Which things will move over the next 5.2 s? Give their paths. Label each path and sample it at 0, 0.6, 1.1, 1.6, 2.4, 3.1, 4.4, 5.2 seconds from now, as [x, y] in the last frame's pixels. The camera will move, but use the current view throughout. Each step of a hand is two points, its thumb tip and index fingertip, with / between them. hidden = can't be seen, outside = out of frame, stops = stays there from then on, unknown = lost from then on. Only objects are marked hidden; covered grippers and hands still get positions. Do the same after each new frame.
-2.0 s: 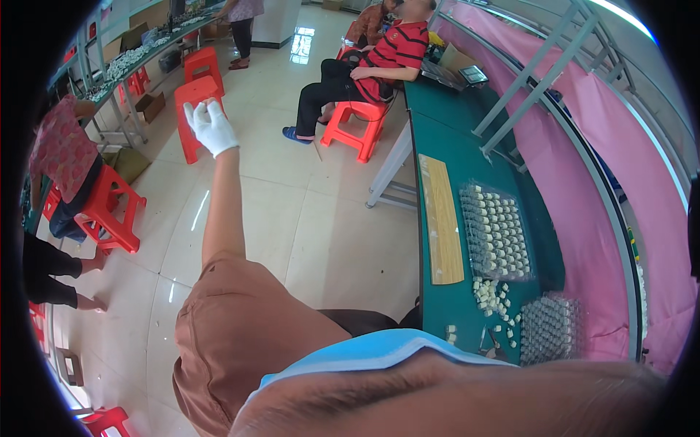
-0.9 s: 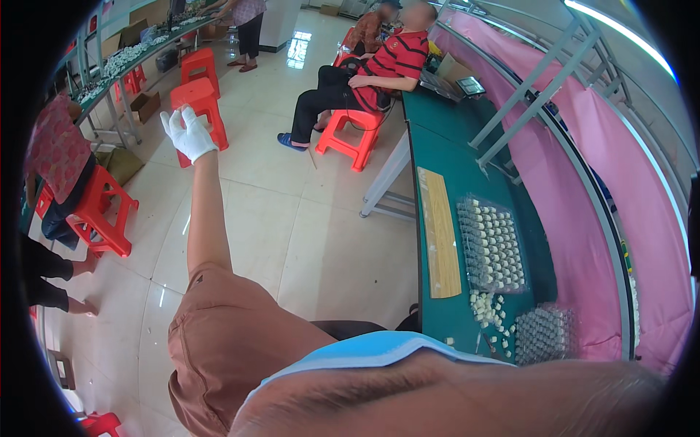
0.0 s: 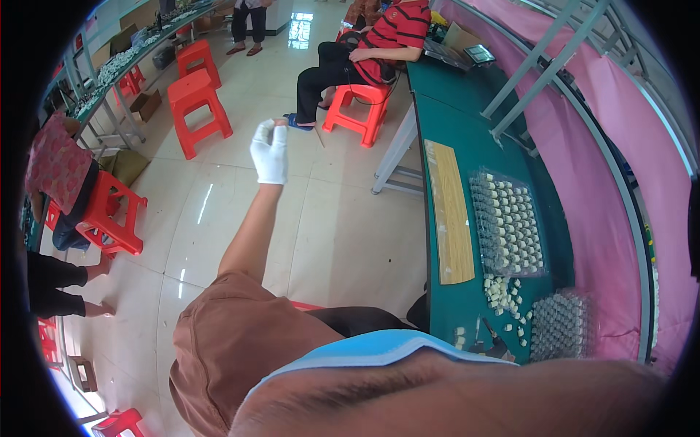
black soldering gun with red trigger: [495, 349] [489, 343] [485, 344] [476, 331] [479, 370] [471, 399] [428, 401] [427, 401]
left hand: [282, 124]/[282, 123] [418, 275]/[416, 274] [431, 349]/[428, 346] [424, 346]/[425, 340] [440, 350]/[438, 350] [429, 358]/[426, 356] stops
right hand: [439, 351]/[450, 346] [445, 351]/[456, 344] [435, 346]/[457, 340] [426, 344]/[445, 338] [452, 361]/[457, 360] [450, 386]/[456, 383] [407, 402]/[420, 402] [407, 401]/[420, 403]

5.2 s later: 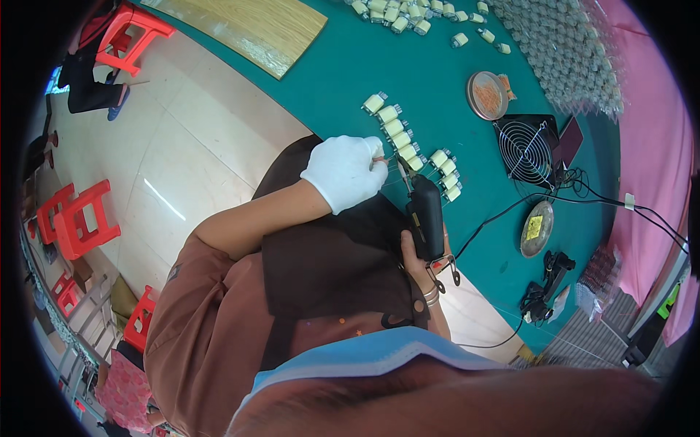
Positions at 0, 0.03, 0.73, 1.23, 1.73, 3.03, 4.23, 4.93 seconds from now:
small bunch of thin wire leads: [384, 160] [384, 160] [385, 159] [385, 159] [385, 159] [363, 164] [387, 155] [387, 156]
left hand: [381, 163]/[370, 164] [381, 163]/[370, 164] [380, 164]/[371, 163] [381, 165]/[370, 164] [381, 165]/[371, 164] [356, 175]/[351, 176] [384, 161]/[372, 160] [384, 161]/[371, 160]

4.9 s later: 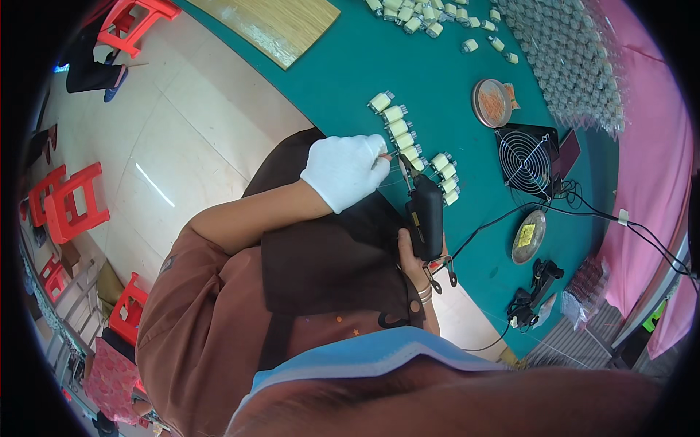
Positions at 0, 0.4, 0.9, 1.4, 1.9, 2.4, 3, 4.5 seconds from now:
small bunch of thin wire leads: [388, 155] [388, 155] [387, 156] [369, 164] [382, 148] stops
left hand: [385, 160]/[372, 159] [384, 160]/[372, 159] [384, 159]/[373, 158] [364, 171]/[356, 167] [377, 152]/[367, 154] stops

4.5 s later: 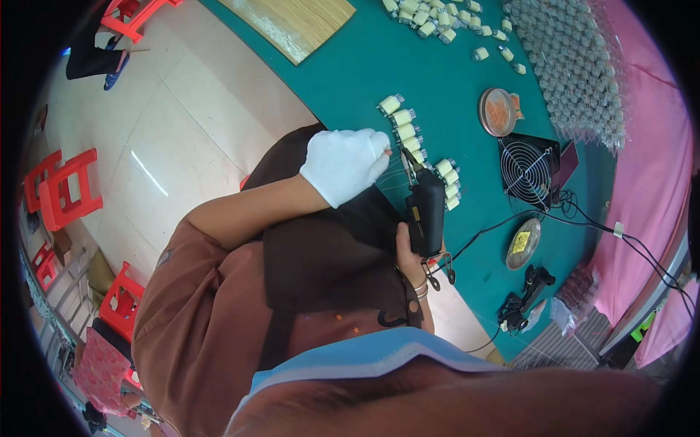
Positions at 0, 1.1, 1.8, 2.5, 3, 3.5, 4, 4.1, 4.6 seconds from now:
black soldering gun with red trigger: [427, 210] [425, 209] [424, 209] [426, 208] [430, 214] [443, 227] [456, 235] [450, 233] [441, 230]
small bunch of thin wire leads: [389, 151] [389, 151] [390, 151] [390, 150] [389, 150] [372, 154] hidden hidden hidden
left hand: [385, 154]/[373, 152] [381, 154]/[374, 155] [381, 152]/[375, 153] [383, 153]/[375, 153] [383, 152]/[375, 153] [369, 156]/[359, 154] [482, 102]/[479, 98] [489, 104]/[487, 101] [489, 100]/[483, 95]
right hand: [397, 227]/[411, 221] [397, 227]/[412, 221] [397, 227]/[412, 222] [397, 226]/[412, 221] [397, 229]/[411, 220] [405, 235]/[419, 223] [421, 237]/[430, 222] [415, 236]/[424, 221] [405, 235]/[415, 219]

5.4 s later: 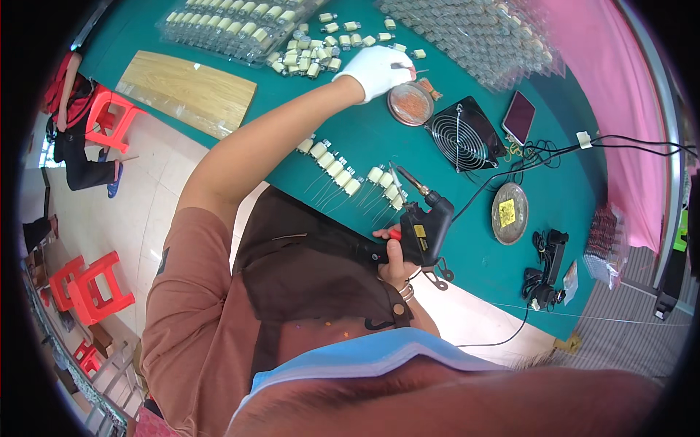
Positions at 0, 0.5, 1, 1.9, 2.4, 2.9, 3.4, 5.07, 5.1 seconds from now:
black soldering gun with red trigger: [424, 229] [390, 220] [385, 219] [381, 218] [383, 218] [392, 220] [392, 220] [379, 212] [379, 211]
small bunch of thin wire leads: [416, 72] [316, 179] [321, 179] [323, 179] [323, 178] [324, 178] [295, 183] [321, 171] [321, 171]
left hand: [409, 77]/[406, 75] [310, 185]/[307, 182] [317, 184]/[313, 186] [318, 184]/[314, 186] [319, 183]/[314, 186] [320, 183]/[314, 185] [295, 186]/[291, 187] [318, 176]/[310, 178] [318, 176]/[310, 178]
right hand: [388, 241]/[389, 228] [366, 245]/[376, 233] [364, 245]/[376, 232] [364, 243]/[374, 231] [364, 243]/[374, 230] [370, 247]/[379, 235] [368, 245]/[379, 231] [360, 239]/[370, 227] [360, 239]/[370, 227]

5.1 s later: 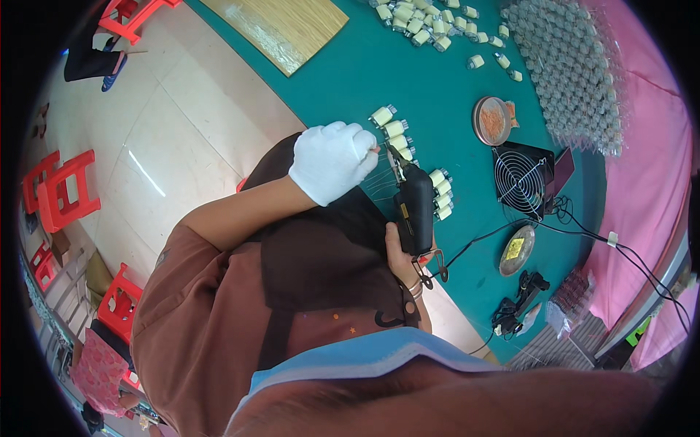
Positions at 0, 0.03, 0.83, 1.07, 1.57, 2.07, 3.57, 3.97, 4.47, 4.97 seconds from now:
black soldering gun with red trigger: [415, 208] [415, 207] [418, 209] [417, 209] [414, 208] [413, 208] [421, 212] [418, 211] [444, 205] [442, 204]
small bunch of thin wire leads: [377, 147] [377, 147] [378, 147] [378, 147] [378, 148] [379, 148] [377, 152] [339, 133] [390, 210] [391, 217]
left hand: [371, 151]/[363, 151] [371, 151]/[363, 151] [371, 150]/[363, 150] [371, 151]/[362, 150] [371, 149]/[362, 150] [370, 150]/[362, 151] [369, 153]/[360, 151] [335, 133]/[332, 127] [379, 212]/[378, 204] [381, 220]/[380, 211]
right hand: [385, 228]/[400, 220] [385, 228]/[400, 220] [386, 229]/[400, 221] [386, 230]/[400, 222] [387, 227]/[401, 219] [387, 228]/[401, 218] [386, 232]/[400, 221] [384, 230]/[398, 220] [401, 218]/[405, 205] [396, 217]/[411, 201]

